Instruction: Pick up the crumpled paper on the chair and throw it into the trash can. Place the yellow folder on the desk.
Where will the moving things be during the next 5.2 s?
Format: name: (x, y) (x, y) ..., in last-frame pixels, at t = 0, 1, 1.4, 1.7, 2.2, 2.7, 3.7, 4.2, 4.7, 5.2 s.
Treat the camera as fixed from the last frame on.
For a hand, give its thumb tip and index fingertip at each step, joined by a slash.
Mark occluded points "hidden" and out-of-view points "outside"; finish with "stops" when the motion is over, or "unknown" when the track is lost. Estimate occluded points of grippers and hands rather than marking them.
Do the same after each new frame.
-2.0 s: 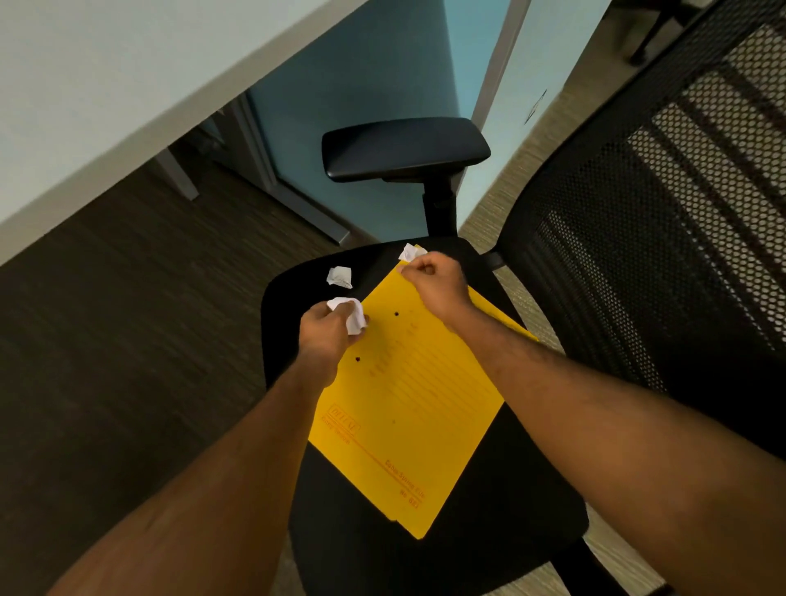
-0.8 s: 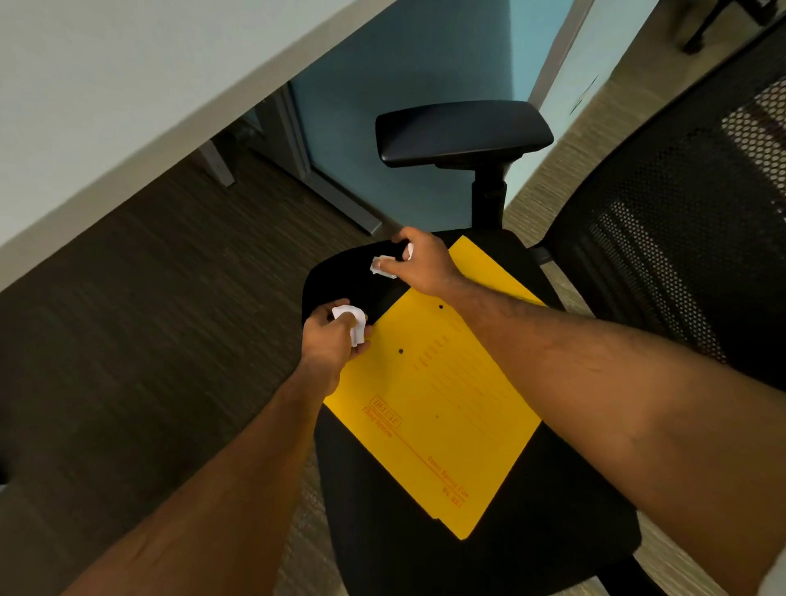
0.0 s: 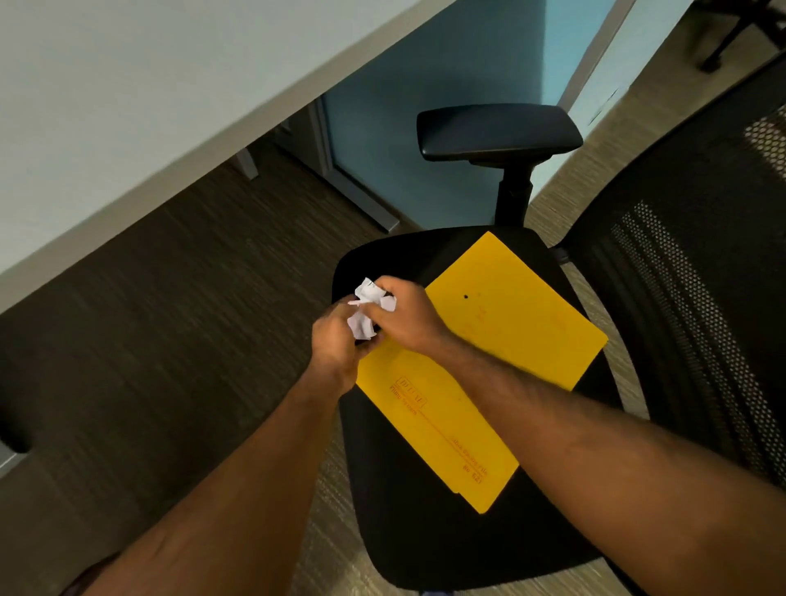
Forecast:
crumpled white paper: (361, 324) (167, 528) outside outside hidden hidden hidden hidden hidden hidden
yellow folder: (485, 344) (485, 344) (485, 344) (485, 344) (485, 344) (485, 344) (485, 344) (475, 362) (469, 367) (458, 351)
left hand: (356, 308)/(365, 299) (162, 531)/(175, 528) outside outside outside (133, 591)/(141, 585) (358, 385)/(342, 357) (378, 366)/(367, 350) (369, 397)/(373, 366) (321, 460)/(324, 420)
right hand: (361, 306)/(368, 303) (149, 547)/(160, 518) outside outside outside (212, 558)/(207, 563) (448, 402)/(457, 391) (473, 413)/(483, 391) (531, 411)/(580, 393) (542, 434)/(539, 401)

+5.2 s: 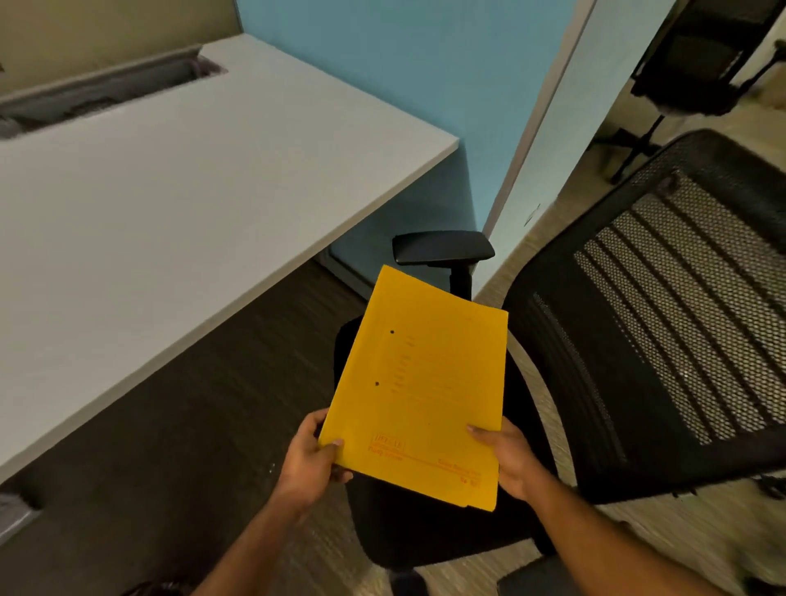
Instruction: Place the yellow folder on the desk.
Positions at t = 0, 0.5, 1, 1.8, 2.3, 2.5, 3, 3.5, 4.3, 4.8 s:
yellow folder: (421, 386) (344, 384) (146, 358) outside outside outside outside outside outside outside
left hand: (338, 441)/(340, 418) (266, 482)/(255, 447) (114, 511)/(72, 464) outside outside outside outside outside outside outside
right hand: (469, 429)/(468, 411) (421, 392)/(416, 369) (286, 350)/(277, 326) outside outside outside outside outside outside outside

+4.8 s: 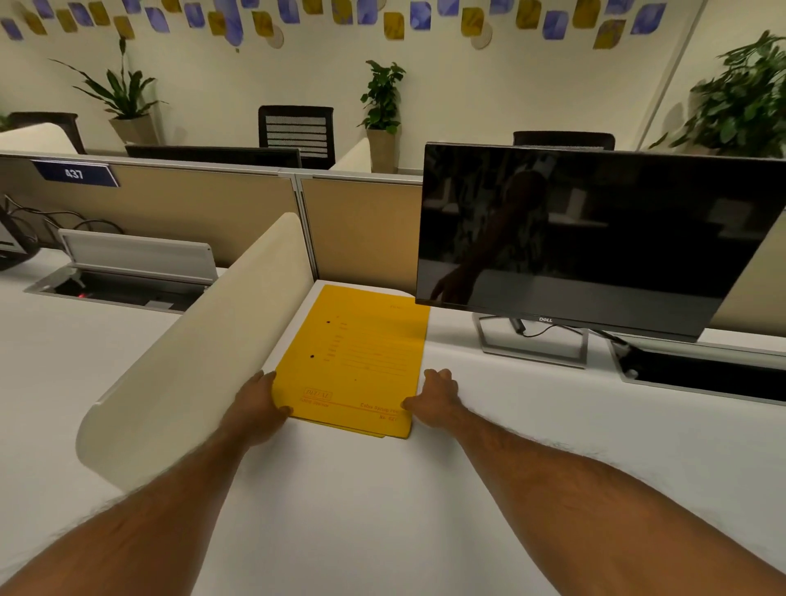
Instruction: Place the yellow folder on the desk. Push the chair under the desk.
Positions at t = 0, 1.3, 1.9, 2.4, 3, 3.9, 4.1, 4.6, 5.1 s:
yellow folder: (357, 358) (364, 403) stops
left hand: (288, 412)/(277, 392) outside outside outside unknown
right hand: (403, 400)/(425, 378) outside outside unknown

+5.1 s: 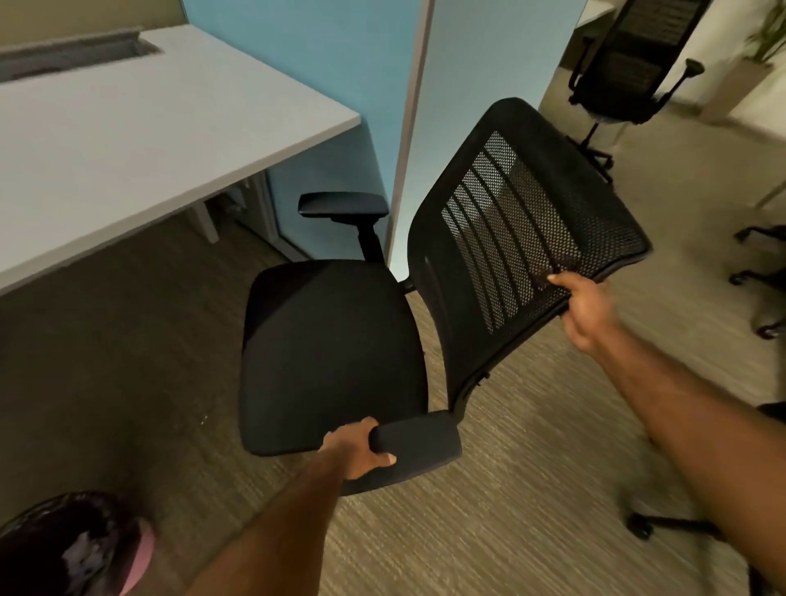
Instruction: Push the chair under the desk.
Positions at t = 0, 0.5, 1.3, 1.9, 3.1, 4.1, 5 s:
black mesh-back office chair: (411, 320) (382, 326) (284, 324) (252, 339) (241, 321) (188, 319) (137, 298)
left hand: (396, 456)/(375, 427) (347, 476)/(334, 435) (177, 512)/(192, 422) (63, 501)/(97, 437) (360, 260)/(280, 221) (122, 213)/(97, 220) outside
right hand: (548, 282)/(547, 265) (505, 295)/(504, 281) (339, 303)/(346, 288) (225, 344)/(210, 357) (280, 203)/(267, 152) (190, 158)/(203, 155) (69, 141)/(114, 139)

